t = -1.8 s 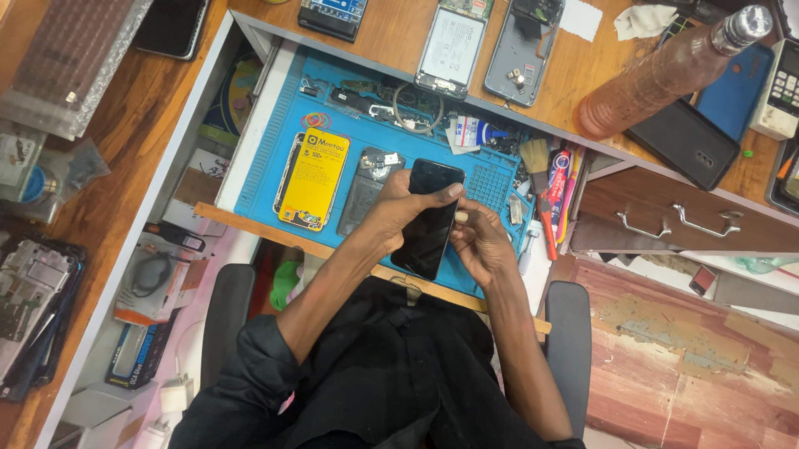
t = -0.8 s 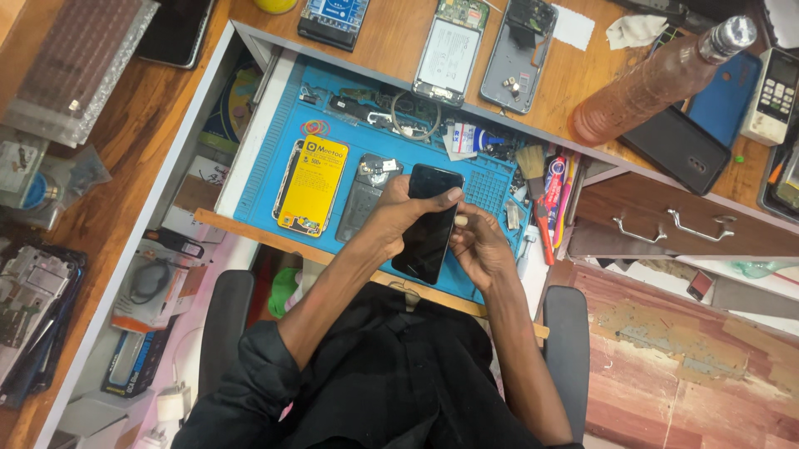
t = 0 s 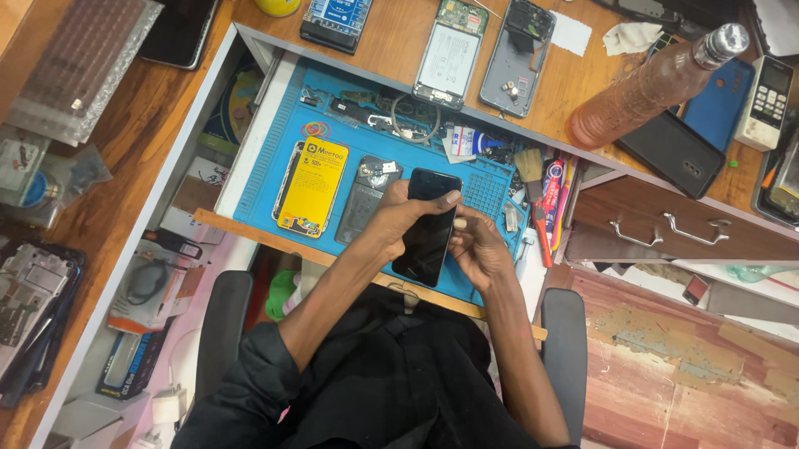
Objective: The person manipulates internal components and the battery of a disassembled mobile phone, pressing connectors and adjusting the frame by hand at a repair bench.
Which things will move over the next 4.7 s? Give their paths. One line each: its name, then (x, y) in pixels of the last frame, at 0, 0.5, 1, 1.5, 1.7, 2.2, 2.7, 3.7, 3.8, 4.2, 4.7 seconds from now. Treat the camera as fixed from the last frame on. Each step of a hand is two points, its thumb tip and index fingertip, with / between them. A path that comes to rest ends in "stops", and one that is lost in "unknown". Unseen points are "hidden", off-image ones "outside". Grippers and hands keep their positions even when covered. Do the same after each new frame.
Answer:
right hand: (456, 218)/(450, 210) (455, 221)/(449, 211) (461, 213)/(451, 210) (458, 218)/(449, 212) (457, 219)/(451, 213) (460, 216)/(451, 212) (463, 213)/(450, 200) (469, 206)/(458, 216) (466, 208)/(456, 216) (462, 216)/(450, 222) (459, 223)/(451, 225)

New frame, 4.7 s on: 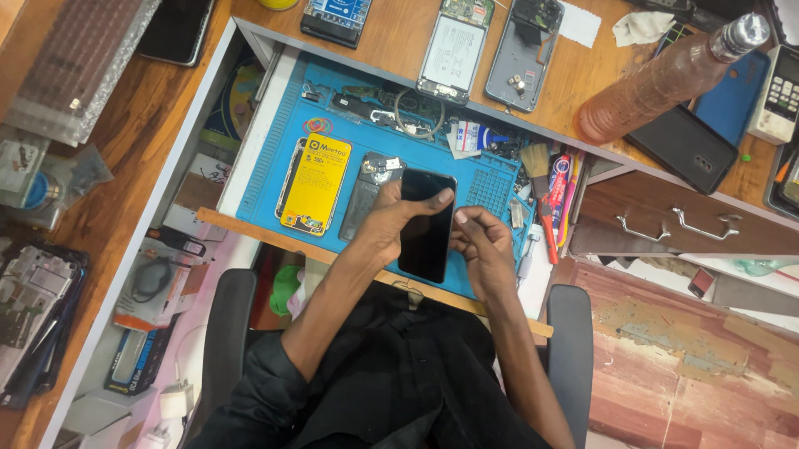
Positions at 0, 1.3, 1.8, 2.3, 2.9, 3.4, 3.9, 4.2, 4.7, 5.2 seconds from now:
right hand: (462, 217)/(453, 219) (456, 224)/(453, 222) (448, 229)/(444, 224) stops

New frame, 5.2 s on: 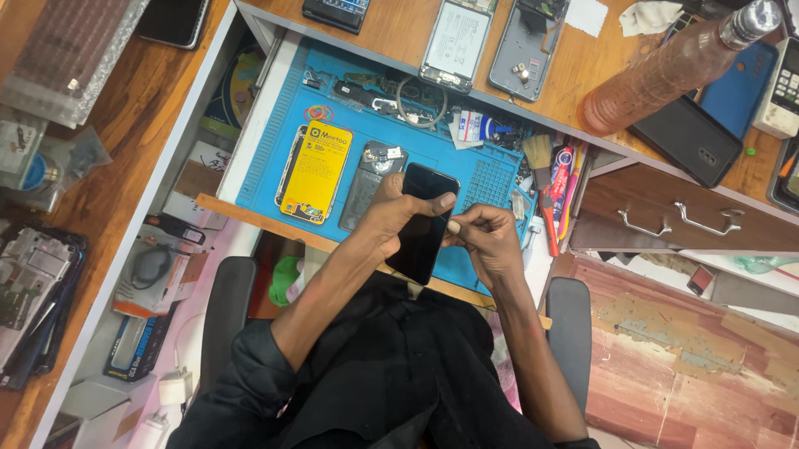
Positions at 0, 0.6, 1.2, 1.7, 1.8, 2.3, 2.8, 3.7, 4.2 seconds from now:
left hand: (453, 203)/(440, 189) (452, 204)/(438, 187) (452, 204)/(440, 191) (453, 204)/(439, 192) (453, 204)/(440, 191) (453, 205)/(439, 192) (454, 204)/(441, 194) (438, 197)/(431, 187) (443, 203)/(437, 194)

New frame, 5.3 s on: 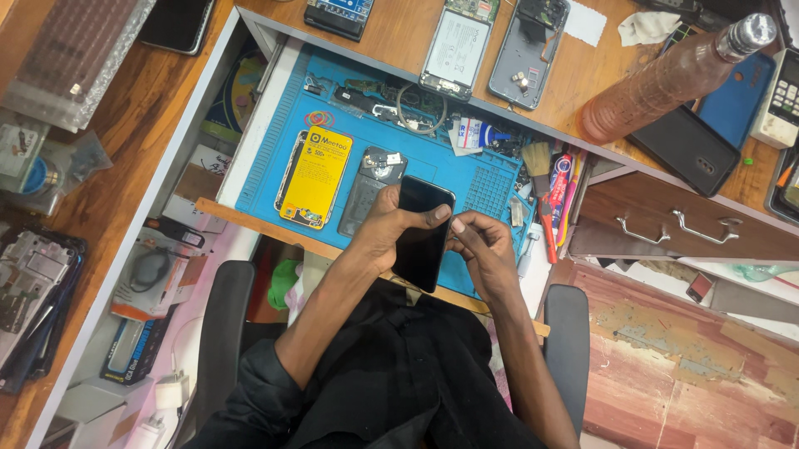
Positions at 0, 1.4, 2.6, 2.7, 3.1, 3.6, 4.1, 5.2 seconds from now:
black smartphone with open back: (422, 233) (484, 187) (533, 159) (537, 160) (563, 139) stops
left hand: (446, 214)/(437, 203) (470, 157)/(476, 139) (526, 127)/(535, 112) (526, 127)/(529, 111) (524, 112)/(541, 97) (474, 216)/(489, 211) (471, 218)/(480, 219) (469, 216)/(479, 216)
right hand: (458, 224)/(445, 229) (483, 208)/(496, 172) (491, 196)/(585, 144) (493, 202)/(578, 146) (526, 177)/(567, 140) (527, 171)/(570, 134) (530, 166)/(574, 133) (528, 168)/(570, 140)

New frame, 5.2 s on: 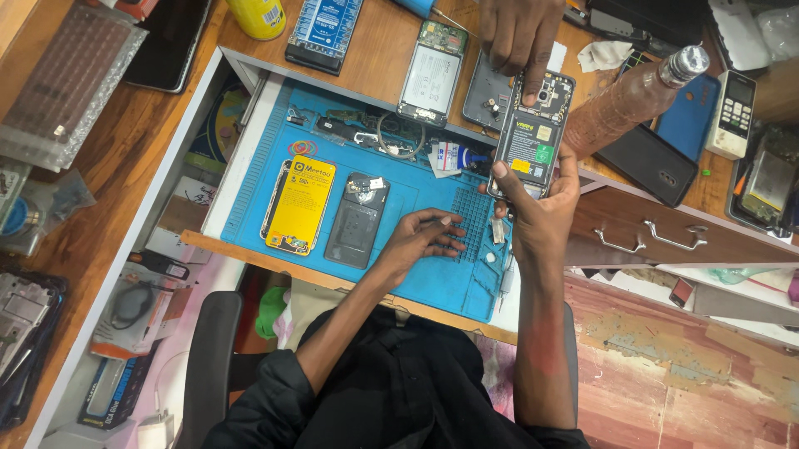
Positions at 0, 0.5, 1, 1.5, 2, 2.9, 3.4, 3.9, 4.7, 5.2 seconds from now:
black smartphone with open back: (532, 135) (530, 137) (531, 131) (526, 134) (453, 196) (424, 229) (423, 218) (415, 216) stops
left hand: (450, 219)/(459, 220) (450, 219)/(459, 220) (448, 218)/(458, 220) (450, 213)/(460, 209) (429, 171)/(434, 171) (415, 210)/(411, 216) (405, 195)/(374, 167) (425, 218)/(423, 203) (426, 210)/(420, 202) (429, 209)/(422, 206)
right hand: (499, 165)/(534, 139) (497, 166)/(532, 139) (500, 162)/(533, 135) (493, 175)/(530, 138) (435, 241)/(470, 192) (443, 221)/(451, 209) (432, 230)/(444, 202) (423, 236)/(438, 200) stops

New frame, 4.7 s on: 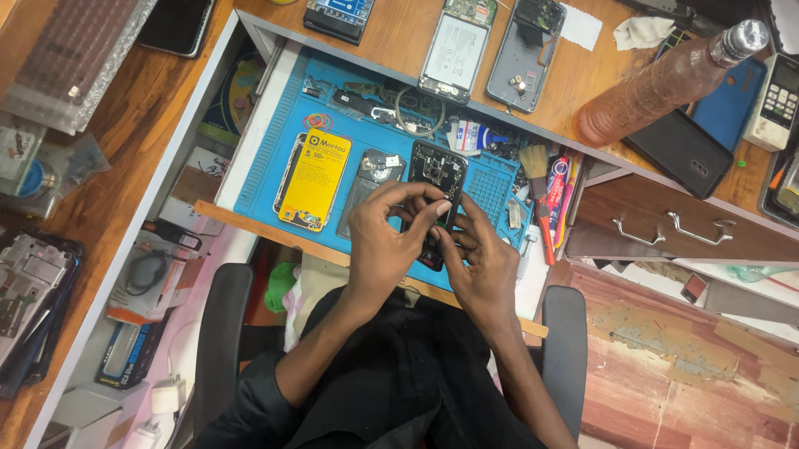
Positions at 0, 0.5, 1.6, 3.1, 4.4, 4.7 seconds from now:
black smartphone with open back: (433, 207) (433, 208) (481, 194) (510, 182) (436, 220) (410, 201)
left hand: (445, 205)/(438, 196) (447, 204)/(440, 200) (423, 250)/(427, 234) (453, 241)/(430, 230) (434, 221)/(435, 191) (422, 194)/(404, 161)
right hand: (438, 234)/(465, 193) (440, 235)/(462, 194) (494, 212)/(509, 179) (529, 210)/(543, 172) (446, 252)/(440, 246) (487, 237)/(453, 243)

